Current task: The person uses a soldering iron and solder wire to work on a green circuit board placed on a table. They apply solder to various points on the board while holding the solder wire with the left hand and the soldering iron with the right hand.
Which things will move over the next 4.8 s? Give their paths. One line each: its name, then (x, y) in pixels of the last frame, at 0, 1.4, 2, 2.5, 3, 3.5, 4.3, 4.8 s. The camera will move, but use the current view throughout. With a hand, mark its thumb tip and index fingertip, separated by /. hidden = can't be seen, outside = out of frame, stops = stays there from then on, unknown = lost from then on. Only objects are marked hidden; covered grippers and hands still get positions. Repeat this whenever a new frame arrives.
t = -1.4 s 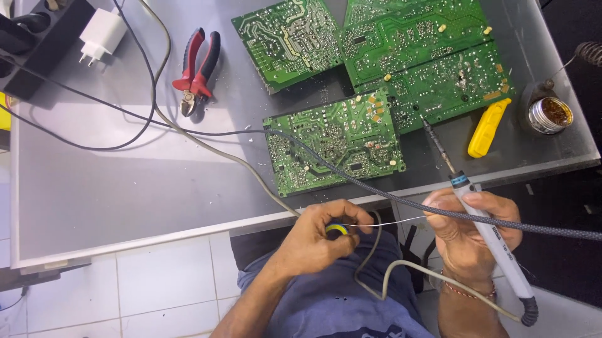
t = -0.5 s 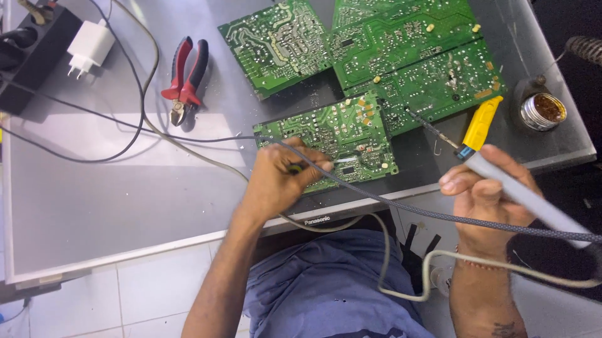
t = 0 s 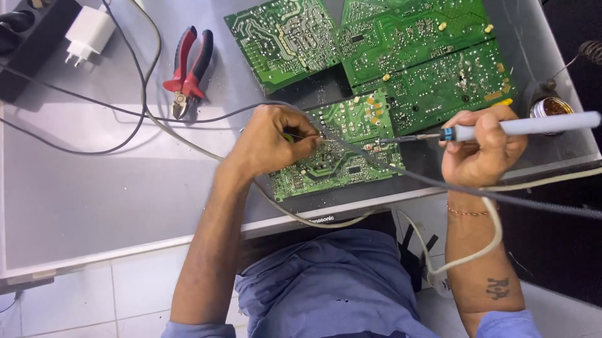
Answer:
grey soldering iron: (499, 129) (480, 157) (474, 154) (474, 154) (474, 154) (474, 157) stops
small spool of solder wire: (292, 137) (293, 157) (296, 156) stops
left hand: (318, 142)/(313, 149) (312, 156)/(311, 164) (320, 154)/(311, 167) (325, 153)/(310, 164) (326, 152)/(306, 166) (326, 152)/(307, 165) (325, 152)/(313, 161) (321, 154)/(306, 167)
right hand: (483, 119)/(474, 127) (456, 142)/(450, 145) (449, 140)/(442, 144) (449, 139)/(442, 143) (450, 140)/(442, 143) (446, 143)/(442, 146) stops

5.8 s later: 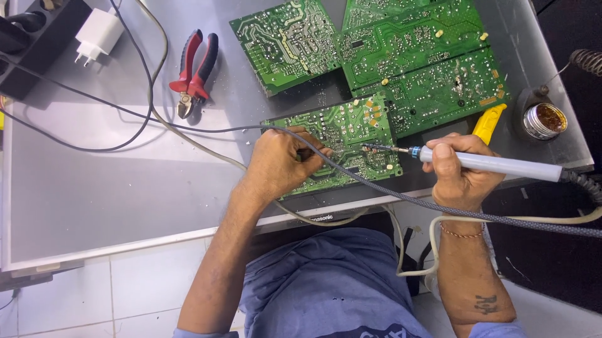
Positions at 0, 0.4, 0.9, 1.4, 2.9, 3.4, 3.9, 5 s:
grey soldering iron: (467, 161) (466, 160) (466, 159) (466, 159) (467, 159) (467, 160) (467, 162) (453, 162)
left hand: (330, 152)/(315, 161) (325, 152)/(301, 169) (322, 153)/(307, 162) (326, 152)/(307, 164) (332, 152)/(320, 157) (330, 151)/(318, 157) (320, 153)/(308, 165) (308, 156)/(290, 166)
right hand: (440, 146)/(437, 148) (441, 146)/(437, 148) (442, 146)/(437, 146) (442, 147)/(438, 147) (442, 146)/(440, 148) (442, 146)/(439, 149) (442, 148)/(440, 151) (426, 150)/(422, 149)

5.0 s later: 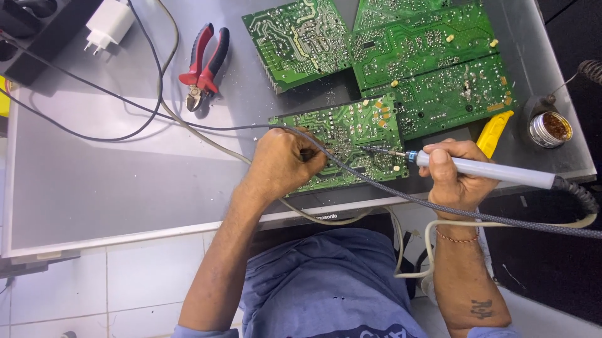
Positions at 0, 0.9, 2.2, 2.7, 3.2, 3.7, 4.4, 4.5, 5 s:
grey soldering iron: (462, 165) (461, 164) (455, 190) (432, 190) (418, 202) (405, 205) stops
small spool of solder wire: (306, 155) (307, 155) (277, 181) (246, 183) (243, 222) (259, 218) (266, 215) stops
left hand: (316, 154)/(298, 164) (317, 155)/(298, 166) (307, 171)/(300, 177) (276, 169)/(270, 178) (271, 209)/(270, 211) (282, 204)/(279, 207) stops
right hand: (435, 152)/(431, 151) (436, 151)/(431, 151) (437, 178)/(433, 179) (416, 179)/(412, 181) (402, 193)/(400, 193) (387, 198)/(389, 195) stops

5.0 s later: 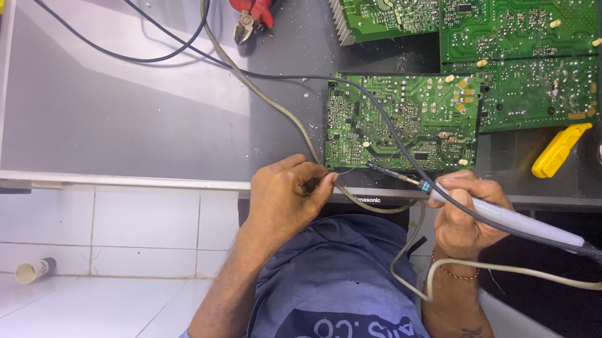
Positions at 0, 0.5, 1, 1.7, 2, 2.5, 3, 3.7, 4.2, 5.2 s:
grey soldering iron: (475, 205) (476, 202) (472, 199) (473, 199) (490, 210) (479, 206) (478, 205) (479, 206) (484, 208) (497, 213)
small spool of solder wire: (309, 186) (309, 184) (312, 182) (310, 182) (318, 187) (322, 185) (324, 184) (322, 184) (322, 184) (327, 191)
left hand: (334, 175)/(326, 178) (333, 172)/(325, 178) (336, 171)/(328, 174) (335, 171)/(327, 174) (343, 177)/(335, 179) (346, 174)/(338, 177) (346, 174)/(340, 178) (345, 174)/(337, 177) (346, 173)/(337, 176) (353, 181)/(343, 182)
right hand: (454, 193)/(453, 187) (456, 192)/(456, 187) (449, 183)/(449, 182) (451, 183)/(450, 183) (469, 195)/(467, 194) (458, 192)/(458, 188) (458, 192)/(456, 188) (458, 191)/(456, 188) (464, 196)/(464, 190) (477, 199)/(473, 195)

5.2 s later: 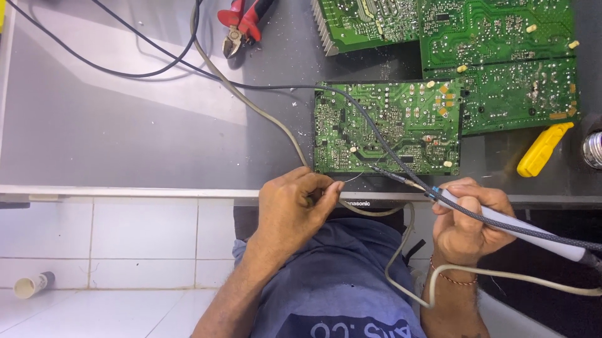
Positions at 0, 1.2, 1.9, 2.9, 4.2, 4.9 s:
grey soldering iron: (481, 212) (466, 207) stops
right hand: (460, 199)/(457, 195) (446, 193)/(443, 189) (447, 194)/(446, 190) stops

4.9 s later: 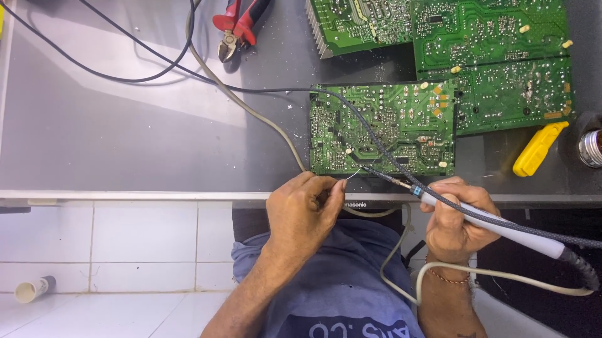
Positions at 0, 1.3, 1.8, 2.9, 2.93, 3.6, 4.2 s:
grey soldering iron: (464, 208) (465, 208) (466, 207) (469, 211) (469, 210) (475, 213) (486, 217)
right hand: (444, 198)/(440, 192) (444, 194)/(442, 191) (444, 193)/(444, 189) (448, 198)/(446, 193) (448, 198)/(446, 194) (454, 198)/(451, 195) (468, 203)/(464, 199)

